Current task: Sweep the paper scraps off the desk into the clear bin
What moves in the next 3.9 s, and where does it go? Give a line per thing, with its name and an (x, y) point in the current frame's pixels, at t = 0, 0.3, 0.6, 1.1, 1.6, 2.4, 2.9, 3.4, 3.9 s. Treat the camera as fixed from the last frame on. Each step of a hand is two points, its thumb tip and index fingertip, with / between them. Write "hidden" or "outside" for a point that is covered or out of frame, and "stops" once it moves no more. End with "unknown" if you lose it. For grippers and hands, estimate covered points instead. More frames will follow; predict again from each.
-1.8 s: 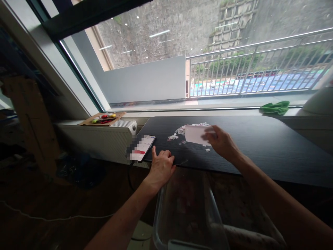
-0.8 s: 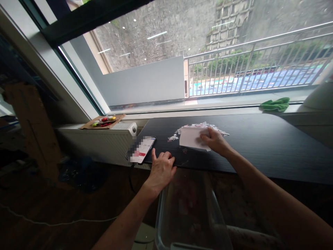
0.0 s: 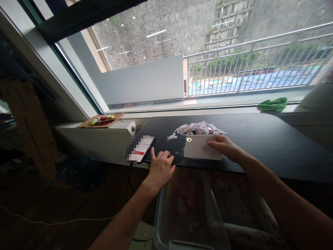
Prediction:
white plastic scraper card: (202, 147) (201, 151) (201, 153) (199, 146) (196, 147) (199, 151) (195, 149) (198, 152) (179, 130)
left hand: (174, 164)/(174, 162) (174, 165)/(174, 163) (174, 164)/(174, 163) (174, 164)/(174, 162) (174, 164)/(174, 162) (173, 164)/(174, 163) (173, 164)/(174, 162) (171, 167)/(174, 163) (162, 148)/(166, 145)
right hand: (205, 144)/(206, 143) (203, 148)/(203, 146) (204, 149)/(203, 147) (205, 143)/(205, 142) (199, 143)/(199, 141) (203, 147)/(202, 145) (199, 145)/(198, 144) (203, 147)/(203, 146) (181, 130)/(180, 124)

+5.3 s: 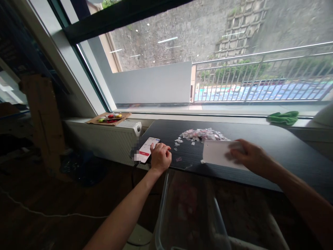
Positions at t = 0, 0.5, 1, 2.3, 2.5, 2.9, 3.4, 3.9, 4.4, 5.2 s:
white plastic scraper card: (223, 154) (234, 149) hidden (260, 168) (221, 151) (192, 139) (194, 145) (199, 150) (197, 154) (194, 150)
left hand: (167, 151)/(171, 151) (173, 151)/(177, 151) (200, 166)/(201, 164) (200, 171)/(203, 171) (176, 164)/(177, 164) (174, 166)/(174, 167) (173, 168)/(174, 166) (171, 169)/(174, 169) (170, 169)/(173, 169) (168, 171)/(173, 169)
right hand: (228, 151)/(229, 148) (240, 148)/(243, 145) unknown

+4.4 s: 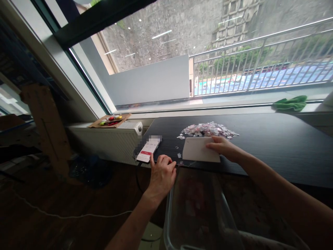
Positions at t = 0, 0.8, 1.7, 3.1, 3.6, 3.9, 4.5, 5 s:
white plastic scraper card: (200, 149) (197, 146) (191, 129) (190, 138) (199, 153) (208, 150) (206, 154) (202, 155)
right hand: (204, 148)/(204, 145) (203, 143)/(203, 142) (196, 128)/(193, 125) (193, 137)/(194, 134) (207, 151)/(206, 147) (214, 146)/(214, 143) (212, 151)/(210, 147) (208, 152)/(207, 148)

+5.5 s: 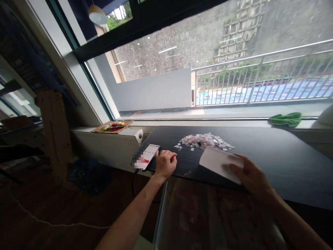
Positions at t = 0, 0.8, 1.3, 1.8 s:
white plastic scraper card: (220, 164) (204, 145) (205, 145) (226, 151)
right hand: (227, 162)/(227, 154) (213, 152)/(209, 150) (212, 150)/(210, 149) (234, 156)/(234, 157)

